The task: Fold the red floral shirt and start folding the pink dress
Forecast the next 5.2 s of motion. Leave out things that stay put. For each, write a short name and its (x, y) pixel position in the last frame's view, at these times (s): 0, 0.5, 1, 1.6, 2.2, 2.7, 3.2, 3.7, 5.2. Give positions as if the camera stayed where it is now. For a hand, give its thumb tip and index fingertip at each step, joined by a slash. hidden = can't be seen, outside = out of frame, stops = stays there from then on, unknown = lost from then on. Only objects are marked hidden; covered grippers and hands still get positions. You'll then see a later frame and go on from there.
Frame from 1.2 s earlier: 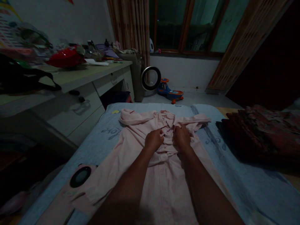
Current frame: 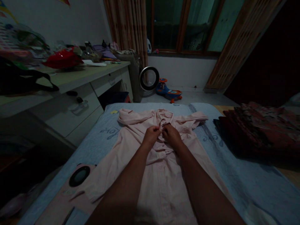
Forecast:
right hand: (164, 131)/(162, 131) (164, 132)/(164, 131) (165, 130)/(165, 130) (164, 130)/(165, 130) (164, 130)/(165, 129) (170, 126)/(167, 121) (168, 126)/(166, 127) (165, 128)/(165, 129) (165, 128)/(163, 128)

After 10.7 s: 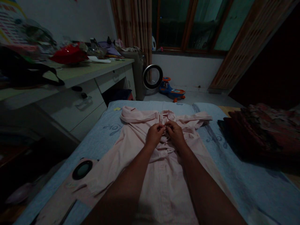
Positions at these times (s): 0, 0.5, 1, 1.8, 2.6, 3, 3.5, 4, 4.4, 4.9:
left hand: (164, 128)/(164, 129) (162, 128)/(164, 128) (163, 128)/(164, 127) (162, 129)/(164, 128) (163, 129)/(164, 129) (164, 130)/(164, 129) (163, 131)/(164, 130) (157, 127)/(161, 120) (159, 129)/(163, 125) (161, 129)/(165, 125)
right hand: (167, 128)/(165, 126) (166, 128)/(166, 127) (167, 128)/(166, 129) (165, 129)/(164, 128) (166, 128)/(166, 126) (166, 129)/(166, 125) (168, 131)/(166, 125) (169, 127)/(166, 125) (168, 126)/(167, 126) (176, 125)/(172, 124)

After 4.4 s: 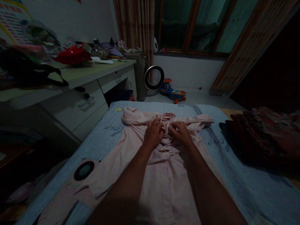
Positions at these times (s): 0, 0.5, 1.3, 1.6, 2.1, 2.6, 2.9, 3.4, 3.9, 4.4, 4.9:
pink button-up dress: (165, 159) (165, 160) (165, 162) (164, 162) (164, 163) (164, 169) (162, 169) (159, 167) (161, 172) (163, 167) (162, 172)
left hand: (161, 131)/(165, 127) (162, 131)/(167, 127) (158, 126)/(157, 114) (155, 127)/(156, 124) (151, 123)/(156, 116) (151, 125)/(156, 117) (138, 130)/(144, 124) (131, 138)/(134, 128) (133, 146)/(132, 130) (156, 153)/(164, 143) (146, 164)/(158, 159)
right hand: (169, 128)/(168, 128) (178, 127)/(174, 126) (171, 133)/(169, 130) (169, 137)/(170, 131) (181, 135)/(176, 133) (182, 148)/(178, 142) (191, 138)/(188, 135) (185, 135)/(181, 133) (190, 154)/(186, 141) (198, 146)/(190, 136) (190, 158)/(186, 153)

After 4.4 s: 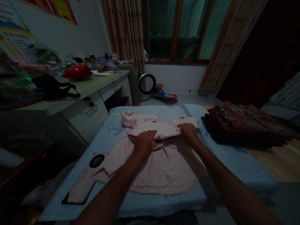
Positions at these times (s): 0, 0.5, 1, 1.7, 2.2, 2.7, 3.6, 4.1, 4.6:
pink button-up dress: (158, 151) (158, 152) (159, 152) (157, 152) (158, 153) (158, 153) (164, 144) stops
left hand: (152, 141)/(157, 133) (145, 147)/(153, 142) (155, 148)/(157, 146) (138, 137)/(138, 132) (140, 134)/(139, 126) (137, 143)/(135, 133) (156, 129)/(156, 121) (181, 168)/(176, 146) (172, 165)/(176, 150)
right hand: (183, 134)/(177, 128) (177, 142)/(175, 139) (186, 141)/(181, 141) (181, 149)/(176, 145) (179, 143)/(173, 139) (175, 142)/(176, 135) (170, 153)/(172, 145) (166, 123)/(161, 114) (166, 128)/(165, 125)

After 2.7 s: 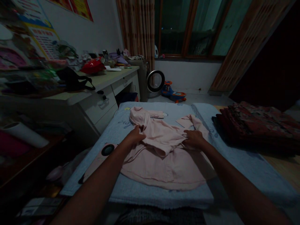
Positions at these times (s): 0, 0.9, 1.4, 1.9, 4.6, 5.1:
pink button-up dress: (165, 149) (171, 141) (171, 140) (170, 141) (168, 144) (169, 134)
left hand: (145, 137)/(143, 128) (165, 125)/(165, 117) (188, 166)/(184, 144) (178, 163)/(184, 148) (144, 126)/(143, 125) (140, 114)/(142, 111)
right hand: (183, 140)/(184, 134) (178, 150)/(179, 142) (174, 121)/(170, 111) (173, 125)/(173, 122) (195, 130)/(193, 124) (200, 105)/(195, 104)

